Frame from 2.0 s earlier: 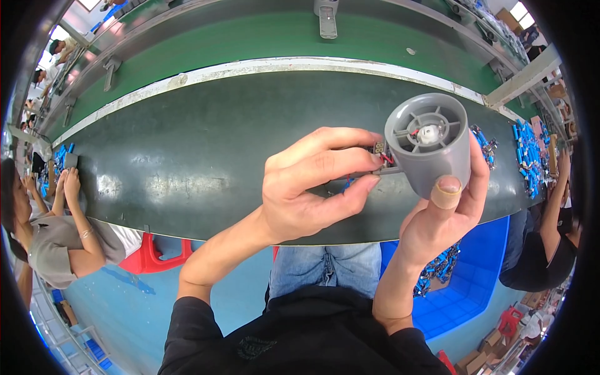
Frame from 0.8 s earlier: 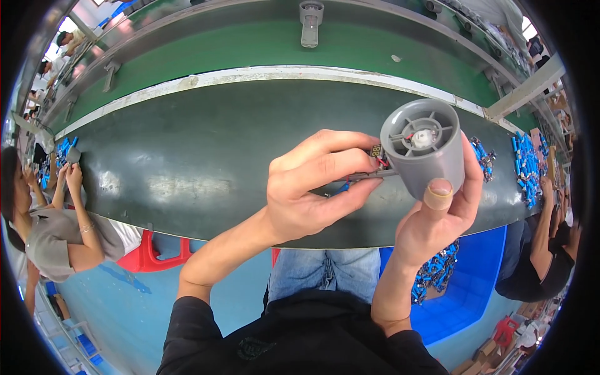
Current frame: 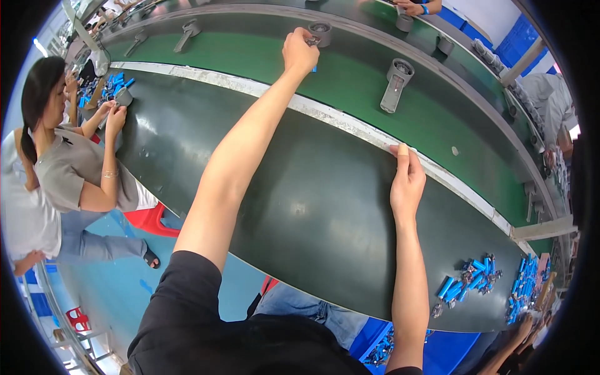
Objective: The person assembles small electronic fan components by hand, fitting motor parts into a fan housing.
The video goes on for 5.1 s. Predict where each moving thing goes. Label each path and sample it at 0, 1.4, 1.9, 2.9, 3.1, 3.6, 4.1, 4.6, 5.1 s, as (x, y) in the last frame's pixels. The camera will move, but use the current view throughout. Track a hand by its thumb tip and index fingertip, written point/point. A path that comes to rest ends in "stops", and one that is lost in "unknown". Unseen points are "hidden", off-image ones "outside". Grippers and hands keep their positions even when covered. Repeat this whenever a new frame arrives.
gray fan housing: (317, 37) (356, 37) (353, 39) (292, 60) stops
gray fan housing: (397, 84) hidden hidden (347, 55) (367, 83) (403, 246) stops
blue battery wired to circuit board: (314, 67) (335, 66) (335, 69) (291, 70) stops
blue battery wired to circuit board: hidden hidden hidden hidden hidden (472, 266) (482, 264) (447, 277) (377, 257)
left hand: (314, 47)/(307, 38) (341, 91)/(327, 27) (341, 96)/(326, 32) (347, 72)/(329, 44) (356, 104)/(349, 60) (391, 252)/(382, 205) (380, 241)/(375, 227) (383, 245)/(387, 233) (372, 253)/(389, 234)
right hand: (402, 146)/(392, 150) (334, 85)/(346, 69) (333, 84)/(346, 69) (440, 257)/(447, 243) (476, 287)/(478, 280) (468, 270)/(479, 257) (488, 271)/(494, 260) (472, 274)/(467, 254) (417, 254)/(415, 243)

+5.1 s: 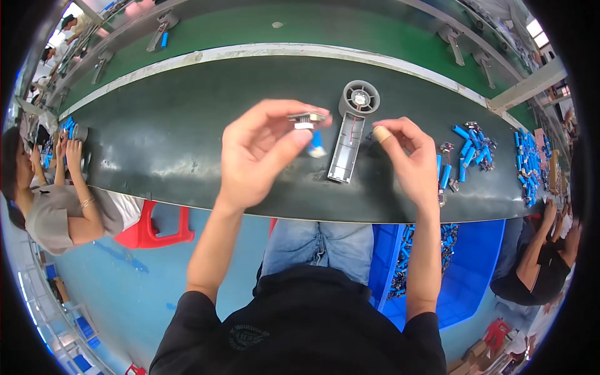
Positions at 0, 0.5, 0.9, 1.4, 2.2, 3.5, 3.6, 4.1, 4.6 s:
gray fan housing: (352, 129) (352, 129) (352, 129) (352, 129) (352, 129) (352, 129) (352, 133) (317, 6) outside
gray fan housing: (452, 43) (452, 43) (452, 43) (452, 43) (452, 43) (452, 43) (452, 43) (452, 43) (380, 13)
blue battery wired to circuit board: (314, 136) (291, 132) (323, 122) (324, 132) (324, 137) (320, 136) (326, 142) (297, 9) (302, 7)
left hand: (307, 135)/(313, 106) (341, 145)/(345, 137) (336, 127)/(342, 121) (338, 136)/(347, 113) (331, 145)/(349, 124) (323, 154)/(345, 120) (314, 156)/(338, 116) (298, 22)/(297, 8) (313, 21)/(306, 9)
right hand: (377, 135)/(372, 127) (368, 135)/(362, 126) (354, 129)/(352, 124) (354, 130)/(351, 127) (354, 133)/(349, 131) (360, 149)/(366, 141) (358, 159)/(360, 157) (325, 17)/(334, 25) (382, 36)/(383, 43)

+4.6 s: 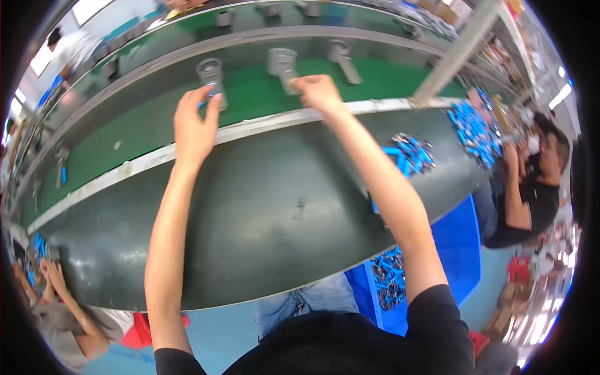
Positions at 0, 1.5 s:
gray fan housing: (284, 69) (295, 233)
blue battery wired to circuit board: (203, 99) (168, 136)
left hand: (223, 99)/(214, 86) (305, 210)/(317, 189)
right hand: (294, 85)/(298, 90) (391, 193)/(406, 172)

